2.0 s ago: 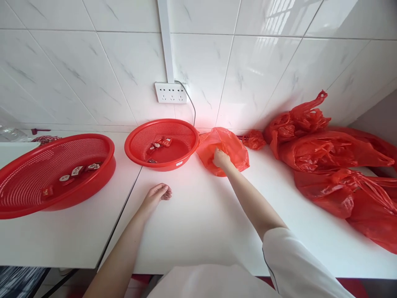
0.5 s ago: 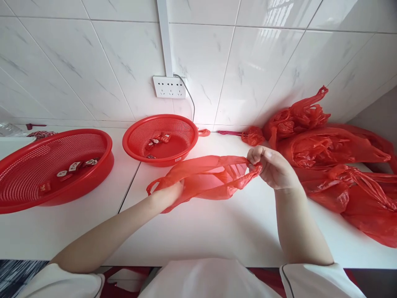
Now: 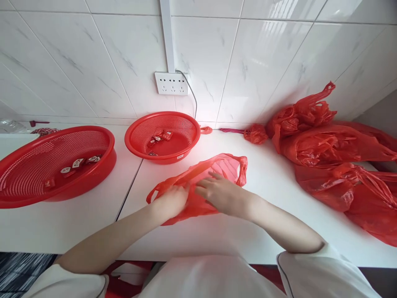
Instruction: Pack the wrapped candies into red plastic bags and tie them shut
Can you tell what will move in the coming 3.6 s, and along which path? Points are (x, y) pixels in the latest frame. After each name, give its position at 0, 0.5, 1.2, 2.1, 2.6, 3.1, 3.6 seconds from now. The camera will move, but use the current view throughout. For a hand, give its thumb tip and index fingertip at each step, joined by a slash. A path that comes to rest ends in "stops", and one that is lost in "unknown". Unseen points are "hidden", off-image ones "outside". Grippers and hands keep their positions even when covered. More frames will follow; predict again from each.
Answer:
red plastic bag: (198, 187) (192, 191) (189, 191) (186, 188) stops
small red plastic basket: (163, 137) (163, 137) (163, 137) (162, 137) (169, 120) (184, 123) (189, 128)
left hand: (185, 200)/(188, 186) (173, 197)/(183, 185) (171, 204)/(187, 180) (164, 154)/(174, 158) (175, 170)/(178, 167) (183, 174)/(187, 169) (183, 175)/(187, 170)

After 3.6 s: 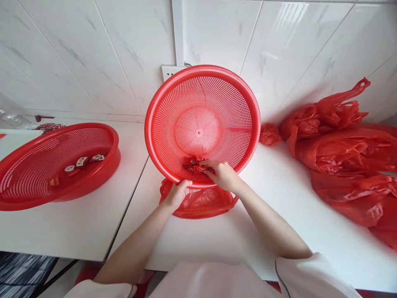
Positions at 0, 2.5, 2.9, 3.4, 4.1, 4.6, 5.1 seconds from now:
small red plastic basket: (201, 128) (192, 123) (185, 121) (181, 121) (199, 128) (189, 127) (210, 133)
dark brown wrapped candy: hidden (201, 170) (203, 176) (182, 206) stops
dark red patterned candy: hidden hidden hidden hidden (205, 164) (209, 195) (209, 195)
left hand: (192, 180)/(196, 174) (191, 177)/(194, 172) (187, 175)/(193, 169) (186, 174)/(191, 169) (191, 179)/(197, 174) (187, 176)/(191, 170) (196, 183)/(201, 177)
right hand: (205, 170)/(198, 164) (203, 171)/(200, 165) (204, 177)/(201, 166) (202, 178)/(199, 180) (210, 163)/(202, 160) (207, 174)/(203, 176) (204, 170)/(197, 163)

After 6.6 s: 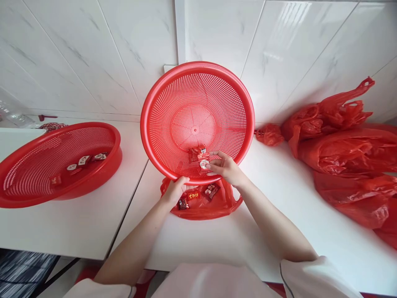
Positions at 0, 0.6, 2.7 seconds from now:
small red plastic basket: (197, 125) (198, 126) (219, 132)
red candy with round white label: (205, 165) (204, 166) (206, 199)
larger red candy packet: (198, 153) (198, 153) (212, 160)
left hand: (191, 177)/(197, 172) (192, 177)/(196, 176) (197, 185)/(193, 184)
right hand: (207, 166)/(208, 156) (207, 167)/(208, 163) (211, 164)/(217, 153)

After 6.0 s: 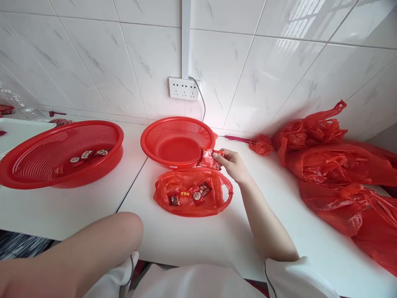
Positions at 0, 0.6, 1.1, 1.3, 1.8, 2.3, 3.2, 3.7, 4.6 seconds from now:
larger red candy packet: (210, 160) (208, 161) (203, 166) (201, 168) (198, 169) (198, 158) (195, 160) (203, 150) (201, 155)
small red wrapped candy: hidden hidden hidden (187, 161) (183, 160) (188, 153) (185, 155) hidden hidden
right hand: (215, 154)/(217, 161) (210, 156)/(212, 163) (205, 163)/(208, 168) (203, 165)/(206, 170) (207, 157)/(206, 164) (206, 158)/(201, 161) (201, 163)/(200, 166) (211, 153)/(209, 159) (207, 162)/(205, 162)

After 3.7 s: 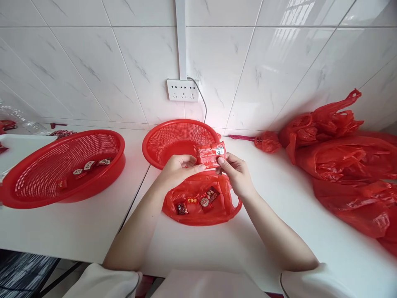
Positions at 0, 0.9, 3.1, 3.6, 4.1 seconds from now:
large red plastic basket: (65, 168) (65, 168) (71, 165) (76, 172) (77, 175)
left hand: (207, 168)/(206, 164) (199, 171)/(199, 161) unknown
right hand: (219, 159)/(217, 165) (215, 169)/(213, 169) (168, 174)/(169, 160) (120, 179)/(124, 165) (171, 169)/(164, 157)

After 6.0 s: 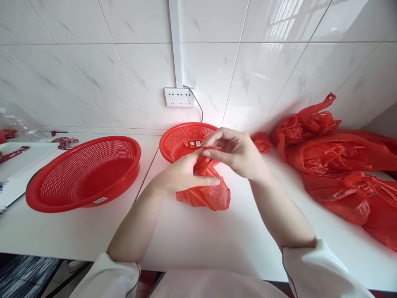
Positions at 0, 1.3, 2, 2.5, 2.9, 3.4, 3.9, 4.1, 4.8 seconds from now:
red plastic bag: (205, 187) (205, 186) (193, 192) (218, 196) (219, 201) outside outside outside hidden
crumpled red plastic bag: (262, 142) (262, 142) (262, 142) (262, 142) (262, 142) (262, 142) (262, 142) (262, 142) (236, 169)
left hand: (216, 175)/(218, 153) (202, 163)/(205, 168) (165, 164)/(177, 156) (175, 188)/(183, 179) (187, 187)/(191, 184) (191, 186)/(192, 186) (191, 187)/(192, 187) (191, 188)/(192, 187) (197, 185)/(198, 179)
right hand: (207, 153)/(209, 149) (214, 155)/(205, 152) (217, 165)/(218, 173) (244, 157)/(248, 165) (230, 201)/(225, 199) outside (379, 160)/(390, 158) (293, 143)/(290, 142) (246, 161)/(245, 160)

